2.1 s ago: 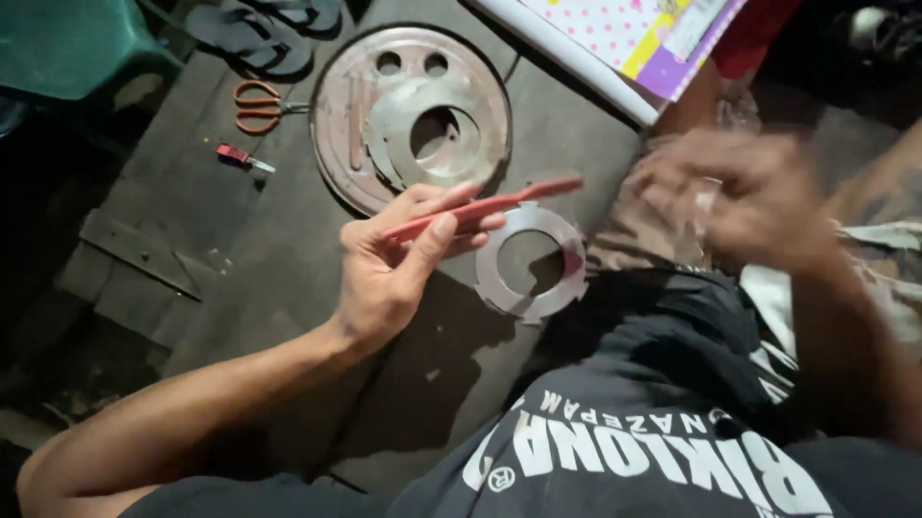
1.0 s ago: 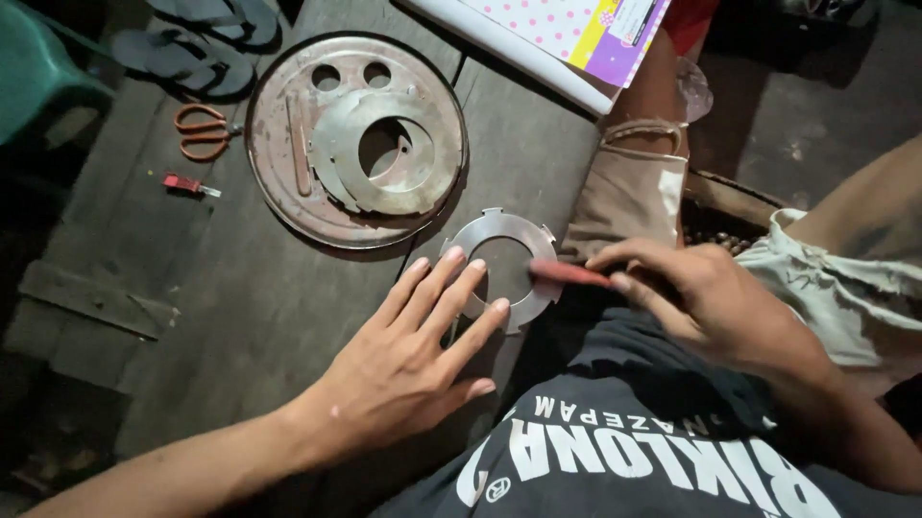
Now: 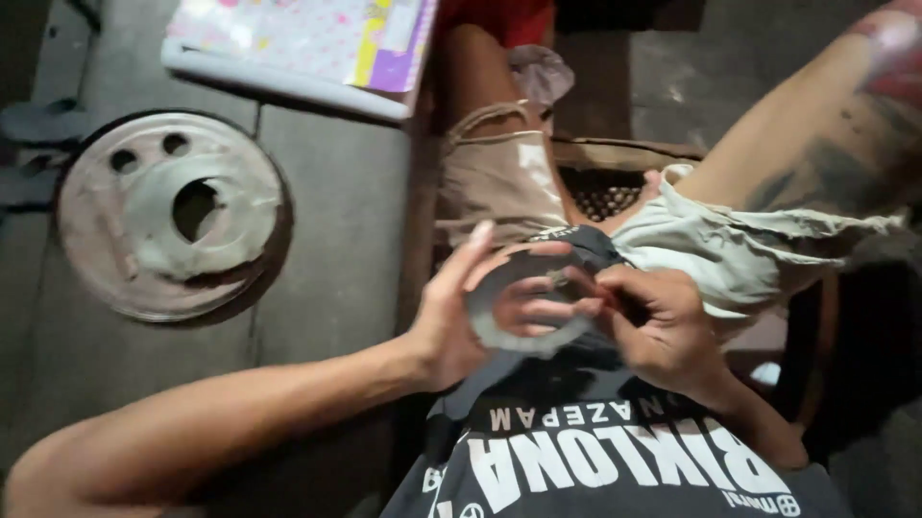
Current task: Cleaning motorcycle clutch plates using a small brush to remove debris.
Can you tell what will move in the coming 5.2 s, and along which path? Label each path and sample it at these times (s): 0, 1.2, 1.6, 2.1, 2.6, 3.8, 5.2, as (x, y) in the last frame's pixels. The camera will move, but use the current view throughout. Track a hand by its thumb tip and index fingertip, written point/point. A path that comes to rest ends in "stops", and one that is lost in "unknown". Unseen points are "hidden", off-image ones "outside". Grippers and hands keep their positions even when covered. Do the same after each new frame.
red-handled small brush: (612, 299) (787, 237) (751, 276) (858, 282) (640, 306) (584, 301) (452, 300)
silver tabbed clutch plate: (530, 301) (715, 240) (734, 241) (823, 232) (538, 338) (463, 354) (357, 361)
left hand: (480, 228)/(562, 243) (650, 185)/(749, 158) (669, 185)/(761, 168) (792, 162)/(838, 152) (494, 323)/(535, 313) (479, 341)/(500, 328) (399, 361)/(400, 340)
right hand: (589, 304)/(598, 312) (757, 261)/(761, 235) (744, 274)/(751, 251) (825, 286)/(828, 255) (636, 334)/(626, 303) (605, 325)/(566, 294) (475, 317)/(440, 299)

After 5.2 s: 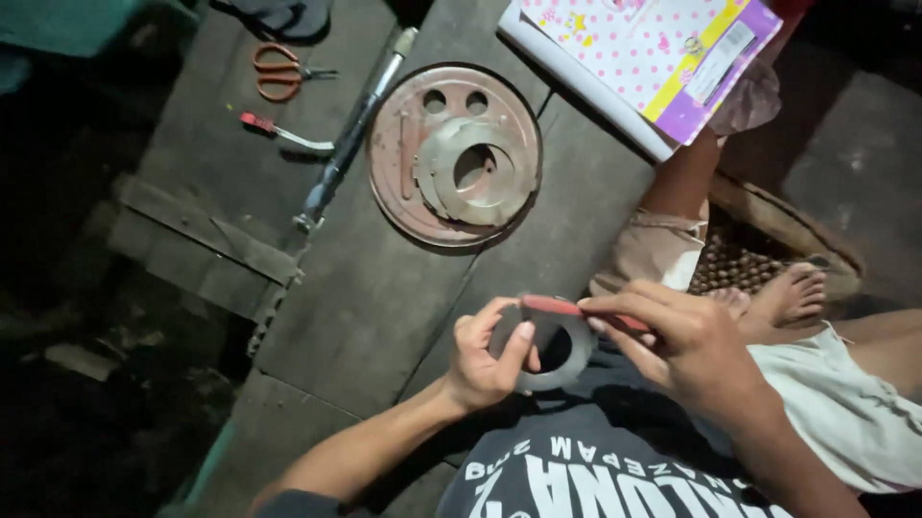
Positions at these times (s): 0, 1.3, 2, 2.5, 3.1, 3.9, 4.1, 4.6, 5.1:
red-handled small brush: (598, 314) (611, 315) (628, 338) (614, 321) (607, 306) (618, 314) (613, 302) (619, 336) (608, 348)
silver tabbed clutch plate: (545, 345) (545, 336) (530, 331) (525, 318) (534, 323) (538, 332) (543, 329) (532, 326) (533, 316)
left hand: (526, 330)/(533, 315) (492, 293)/(571, 294) (461, 276)/(551, 267) (471, 274)/(548, 258) (543, 330)/(554, 268) (475, 282)/(557, 266) (485, 279)/(567, 267) (476, 280)/(553, 260) (477, 273)/(552, 254)
right hand: (608, 336)/(591, 309) (618, 318)/(593, 314) (639, 346)/(614, 331) (636, 340)/(612, 310) (623, 326)/(603, 304) (640, 339)/(615, 308) (639, 335)/(608, 297) (626, 353)/(606, 330) (626, 365)/(604, 339)

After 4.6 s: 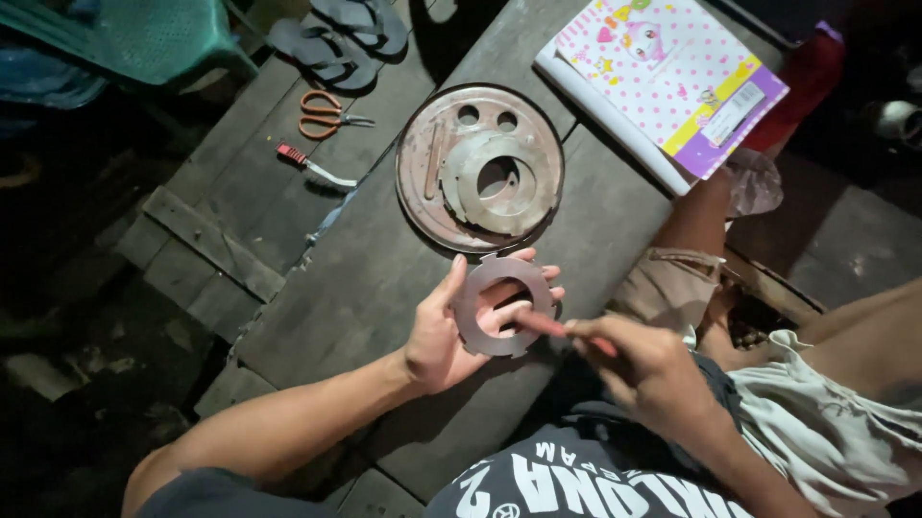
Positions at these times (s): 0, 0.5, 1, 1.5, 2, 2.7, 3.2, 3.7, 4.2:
red-handled small brush: (586, 338) (574, 350) (624, 320) (759, 337) (702, 307) (653, 307) (672, 300) (653, 280) (639, 279)
silver tabbed clutch plate: (504, 307) (507, 298) (529, 301) (620, 371) (559, 347) (564, 326) (561, 321) (559, 316) (556, 313)
left hand: (459, 250)/(534, 250) (462, 245)/(534, 244) (493, 243)/(562, 247) (615, 332)/(663, 328) (563, 320)/(588, 319) (550, 307)/(582, 291) (546, 298)/(575, 284) (543, 291)/(567, 283) (540, 292)/(570, 274)
right hand: (591, 357)/(575, 330) (590, 371)/(572, 339) (643, 347)/(620, 311) (759, 366)/(735, 335) (696, 332)/(677, 304) (672, 317)/(648, 292) (686, 316)/(663, 291) (653, 298)/(638, 277) (645, 300)/(628, 280)

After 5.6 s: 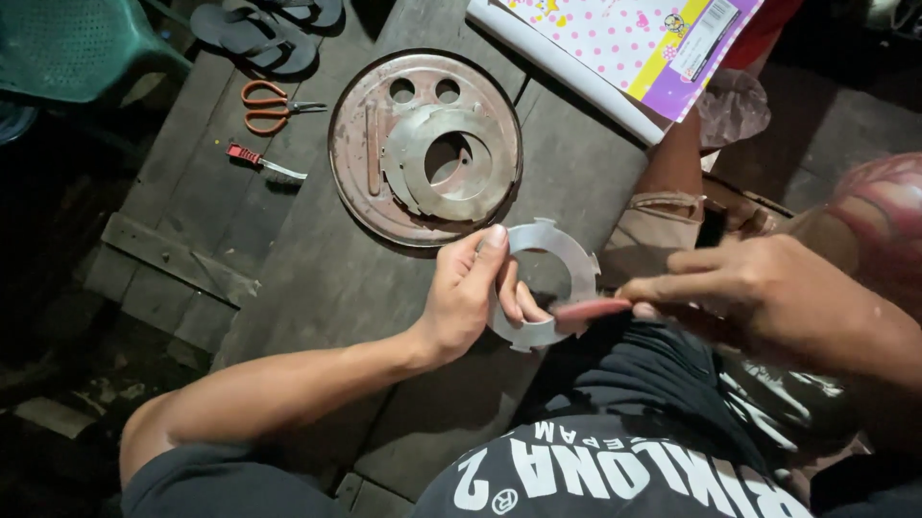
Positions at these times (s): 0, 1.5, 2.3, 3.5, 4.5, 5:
red-handled small brush: (651, 301) (630, 240) (616, 244) (610, 226) (565, 283) (611, 296)
silver tabbed clutch plate: (539, 285) (541, 293) (550, 323) (526, 269) (527, 271) (523, 263)
left hand: (495, 234)/(514, 270) (528, 276)/(539, 258) (544, 311)/(554, 305) (489, 226)/(592, 252) (498, 225)/(585, 259) (471, 207)/(585, 259)
right hand: (677, 313)/(637, 291) (621, 248)/(606, 232) (623, 262)/(596, 246) (595, 248)/(591, 201) (579, 291)/(566, 282) (626, 300)/(607, 290)

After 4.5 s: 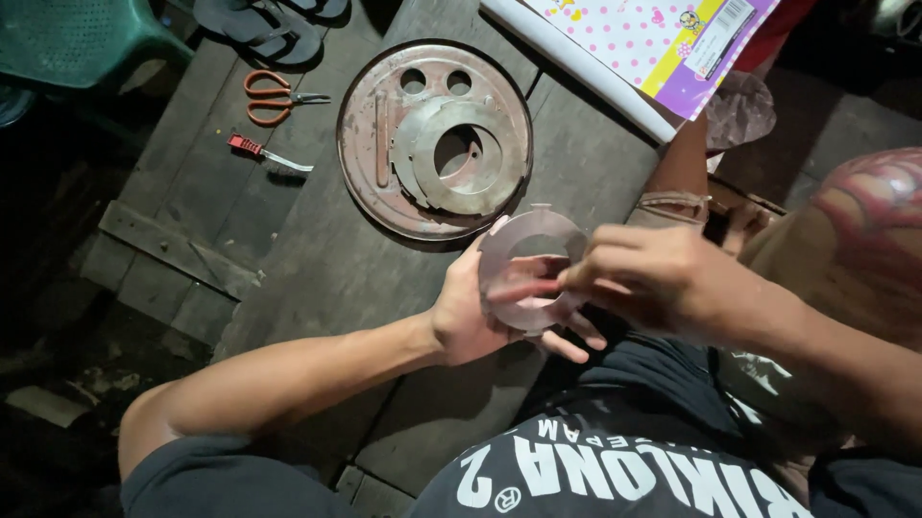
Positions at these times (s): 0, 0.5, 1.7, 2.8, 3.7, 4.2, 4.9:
red-handled small brush: (576, 283) (622, 298) (572, 299) (564, 307) (611, 283) (596, 284) (589, 281)
left hand: (508, 221)/(596, 259) (482, 202)/(596, 259) (501, 214)/(599, 280) (495, 235)/(579, 255) (525, 235)/(577, 243) (527, 230)/(576, 238) (504, 213)/(546, 267)
right hand: (590, 292)/(577, 282) (637, 303)/(618, 292) (595, 301)/(576, 289) (582, 321)/(574, 296) (596, 296)/(585, 256) (585, 301)/(576, 257) (578, 314)/(576, 268)

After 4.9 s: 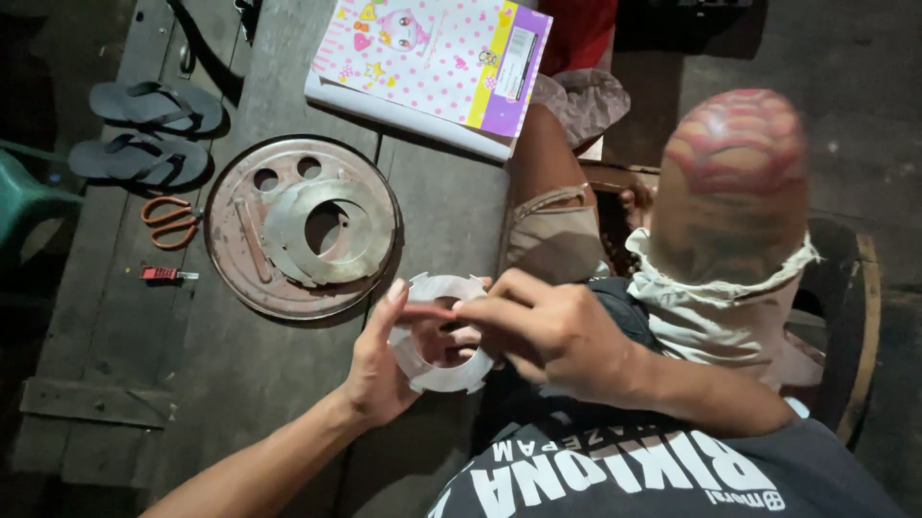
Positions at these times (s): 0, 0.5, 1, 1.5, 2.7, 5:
red-handled small brush: (478, 315) (472, 317) (467, 312) (470, 313) (472, 310) (464, 302)
silver tabbed clutch plate: (445, 332) (448, 330) (443, 320) (446, 319) (448, 316) (442, 309)
left hand: (399, 281)/(455, 310) (436, 313)/(465, 296) (436, 285)/(443, 284) (434, 288)/(437, 285) (434, 287)/(437, 285) (426, 279)/(433, 274)
right hand: (485, 346)/(459, 311) (476, 329)/(460, 298) (582, 332)/(577, 317) (604, 341)/(599, 343) (611, 300)/(600, 311) (779, 277)/(809, 207)

